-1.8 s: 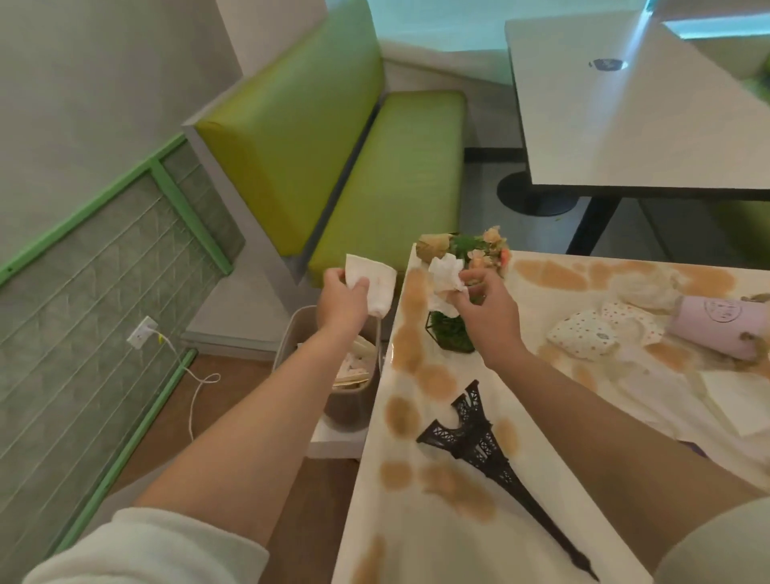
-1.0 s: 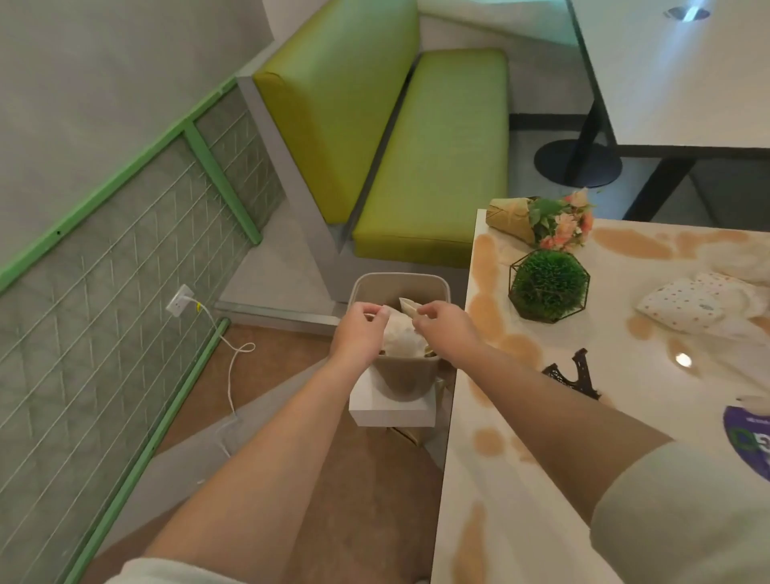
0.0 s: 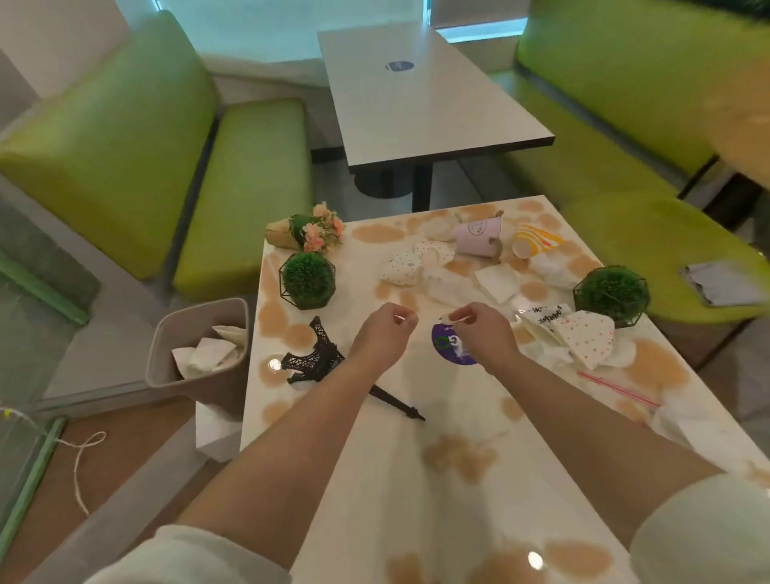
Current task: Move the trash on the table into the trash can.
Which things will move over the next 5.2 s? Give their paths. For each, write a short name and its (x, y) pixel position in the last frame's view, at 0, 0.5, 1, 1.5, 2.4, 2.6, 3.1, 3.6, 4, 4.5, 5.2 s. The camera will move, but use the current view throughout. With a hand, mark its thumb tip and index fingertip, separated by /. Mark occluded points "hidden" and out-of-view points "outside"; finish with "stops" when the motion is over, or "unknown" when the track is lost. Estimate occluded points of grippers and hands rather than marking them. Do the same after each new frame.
crumpled white napkin: (530, 365) (530, 365) (539, 363) (477, 326) (198, 306) (205, 338) (222, 350) stops
small white tissue wad: hidden (549, 398) (560, 406) (541, 355) (254, 293) (222, 305) hidden hidden hidden hidden hidden
red straw: hidden hidden (682, 452) (682, 452) (682, 452) (682, 452) (682, 452) (682, 452) (682, 452) (685, 460) (689, 471)
left hand: (414, 311)/(411, 313) (523, 374)/(505, 358) (543, 377)/(515, 343) (490, 331)/(463, 306) (208, 311)/(171, 300) (192, 319)/(159, 321) (189, 330)/(190, 326) (321, 326)/(322, 330) (491, 354)/(489, 364) (638, 414)/(626, 416) (678, 450)/(679, 434)
right hand: (462, 322)/(451, 318) (562, 383)/(553, 373) (565, 407)/(555, 395) (535, 354)/(532, 348) (246, 299)/(255, 282) (219, 304)/(222, 291) (228, 328)/(222, 309) (352, 324)/(351, 329) (525, 371)/(522, 377) (692, 427)/(685, 430) (706, 459)/(728, 448)

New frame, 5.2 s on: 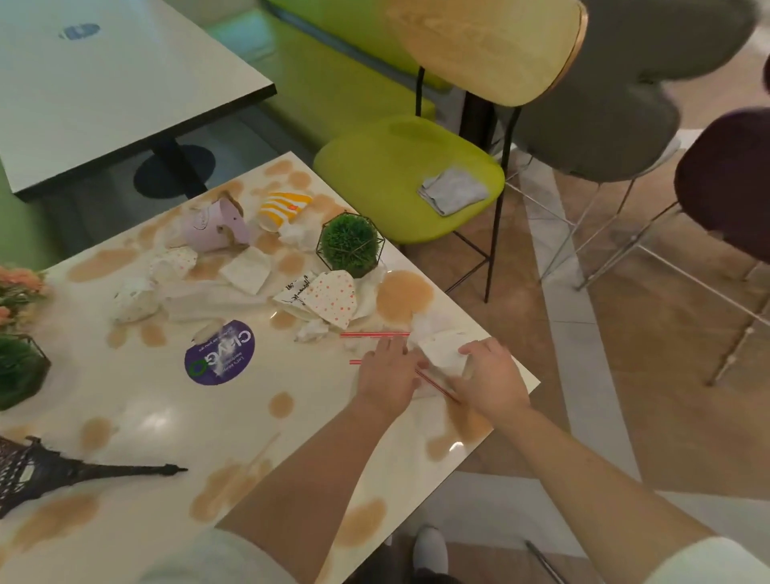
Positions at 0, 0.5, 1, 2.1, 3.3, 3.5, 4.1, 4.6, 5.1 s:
folded white paper napkin: (448, 350) (476, 309) (296, 328) outside outside outside hidden hidden hidden
red straw: (437, 385) (426, 352) (236, 340) outside hidden hidden hidden hidden hidden
thin white tissue sheet: (428, 337) (428, 337) (428, 337) (428, 337) (428, 337) (428, 337) (431, 349) (435, 344) (394, 335)
left hand: (421, 374)/(422, 356) (400, 357)/(402, 352) (251, 368)/(246, 362) outside (146, 417)/(156, 418) (242, 410)/(247, 410) (372, 383)/(373, 385) (403, 359)/(399, 351) (391, 312)/(389, 320)
right hand: (442, 371)/(461, 349) (468, 330)/(478, 324) (296, 354)/(309, 356) outside (190, 415)/(201, 417) (280, 400)/(293, 407) (446, 383)/(439, 352) (459, 346)/(449, 347) (400, 341)/(397, 337)

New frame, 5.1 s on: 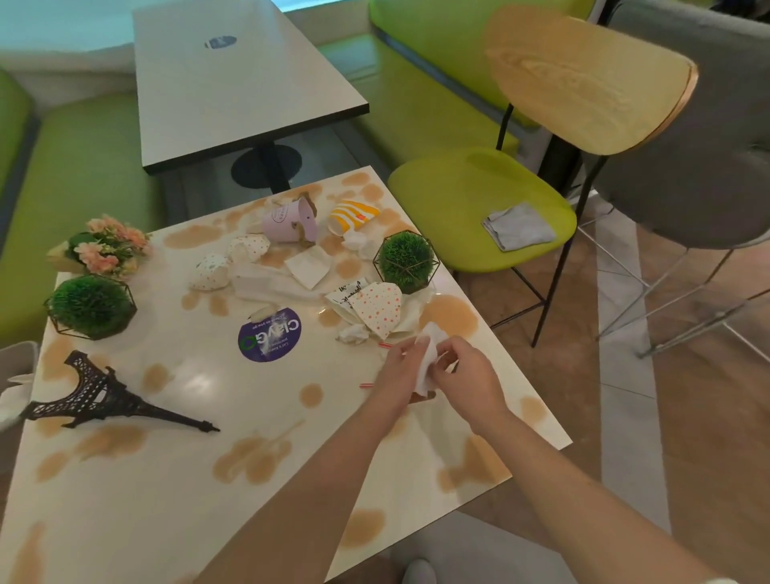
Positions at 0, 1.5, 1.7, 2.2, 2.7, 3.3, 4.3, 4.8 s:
thin white tissue sheet: (428, 355) (135, 385) (67, 390) outside outside stops
red straw: (415, 399) (216, 346) (116, 344) outside (3, 377) (28, 395) stops
red straw: (387, 346) (387, 346) (387, 346) (387, 346) (387, 346) (387, 346) (387, 346) (424, 354)
clear plastic wrapper: hidden (421, 374) (421, 374) (421, 374) (421, 374) (421, 374) (421, 374) (455, 359)
left hand: (430, 333)/(427, 340) (134, 371)/(133, 380) (22, 390)/(27, 372) outside outside outside (363, 375)/(364, 372) (405, 364)/(408, 347)
right hand: (433, 363)/(431, 358) (214, 371)/(217, 361) (97, 370)/(95, 357) outside outside (12, 373)/(3, 369) (416, 380)/(409, 376) (453, 376)/(469, 347)

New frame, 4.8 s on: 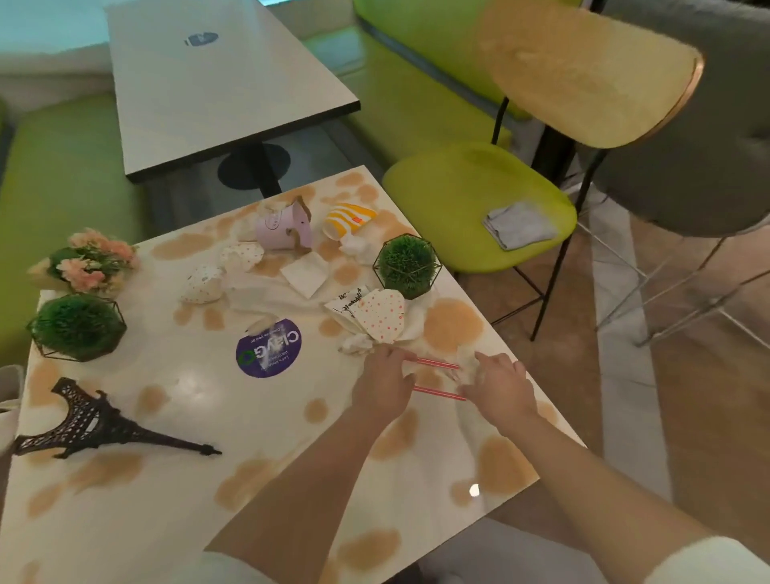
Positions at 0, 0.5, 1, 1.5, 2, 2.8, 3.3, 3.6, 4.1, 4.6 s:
red straw: (431, 362) (425, 368) (426, 337) (379, 337) (343, 378) (83, 424) outside outside (14, 423) (14, 423)
red straw: (437, 393) (437, 393) (437, 393) (437, 393) (428, 397) (162, 381) outside outside (17, 422) (17, 422)
clear plastic wrapper: (464, 367) (461, 360) (450, 353) (414, 366) (375, 409) (78, 470) outside outside hidden hidden
left hand: (412, 374)/(414, 355) (408, 362)/(403, 354) (414, 352)/(412, 349) (410, 350)/(417, 360) (368, 391)/(376, 400) (83, 453)/(110, 447) outside outside outside (78, 300)/(83, 304)
right hand: (462, 384)/(477, 352) (474, 367)/(471, 361) (463, 352)/(452, 347) (437, 354)/(433, 358) (459, 417)/(465, 416) (163, 423)/(165, 430) outside outside outside (146, 299)/(149, 308)

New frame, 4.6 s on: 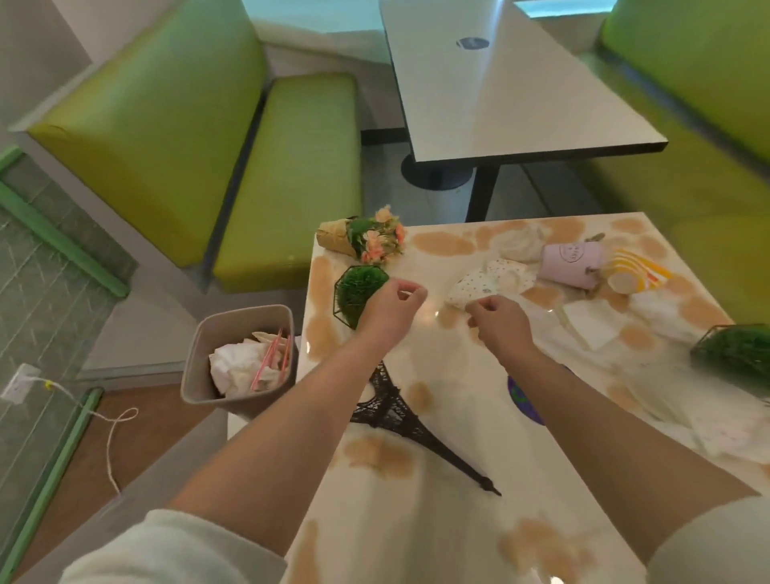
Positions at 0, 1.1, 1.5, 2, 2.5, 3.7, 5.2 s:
crushed paper cup with multicolored dots: (475, 287) (477, 284) (458, 278) (311, 308) (237, 343) (232, 363) (232, 363)
long white tissue: (551, 334) (531, 280) (509, 309) (371, 305) (278, 321) (268, 335) (268, 335)
small crumpled white tissue: hidden (491, 291) (491, 291) (491, 291) (491, 291) (491, 291) (476, 301)
left hand: (423, 286)/(418, 289) (504, 296)/(451, 269) (491, 291)/(433, 264) (334, 318)/(281, 295) (254, 353)/(205, 329) (344, 315)/(346, 318) (485, 291)/(476, 287)
right hand: (472, 303)/(468, 312) (558, 284)/(542, 275) (527, 276)/(523, 258) (391, 276)/(381, 266) (275, 298)/(273, 291) (406, 308)/(394, 303) (515, 290)/(511, 283)

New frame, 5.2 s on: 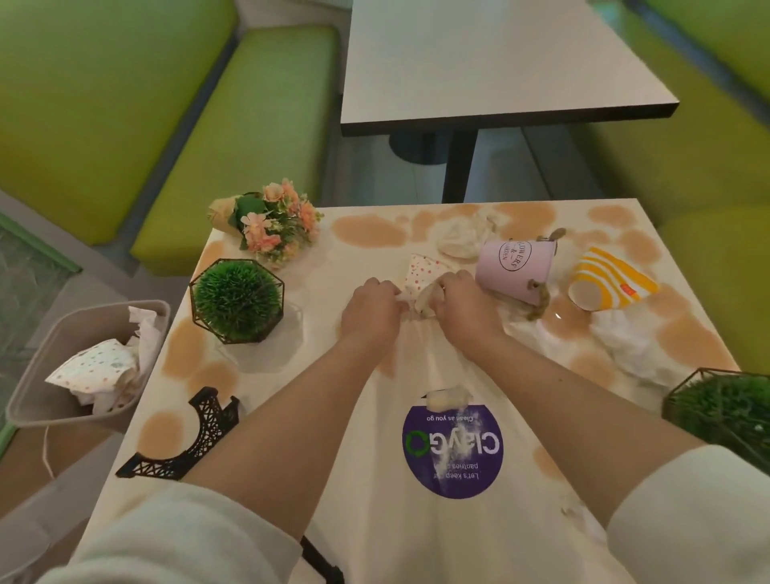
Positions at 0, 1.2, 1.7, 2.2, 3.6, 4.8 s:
crushed paper cup with red dots: (423, 278) (7, 348) outside (44, 394) outside hidden
small crumpled white tissue: (405, 306) (47, 376) (41, 368) (41, 380) hidden hidden
small twisted white tissue: (584, 521) (584, 521) (584, 521) (584, 521) (584, 521) (602, 519)
flattened paper cup with orange dots: (675, 490) (675, 490) (675, 490) (675, 490) (675, 490) (656, 488)
left hand: (400, 298)/(395, 291) (9, 366)/(13, 360) (14, 380)/(25, 376) (20, 409)/(15, 385) (286, 465)/(294, 426) (621, 540)/(597, 507)
right hand: (442, 298)/(440, 289) (74, 348)/(82, 340) (61, 368)/(65, 359) (70, 399)/(87, 394) (374, 506)/(346, 486) (712, 524)/(747, 501)

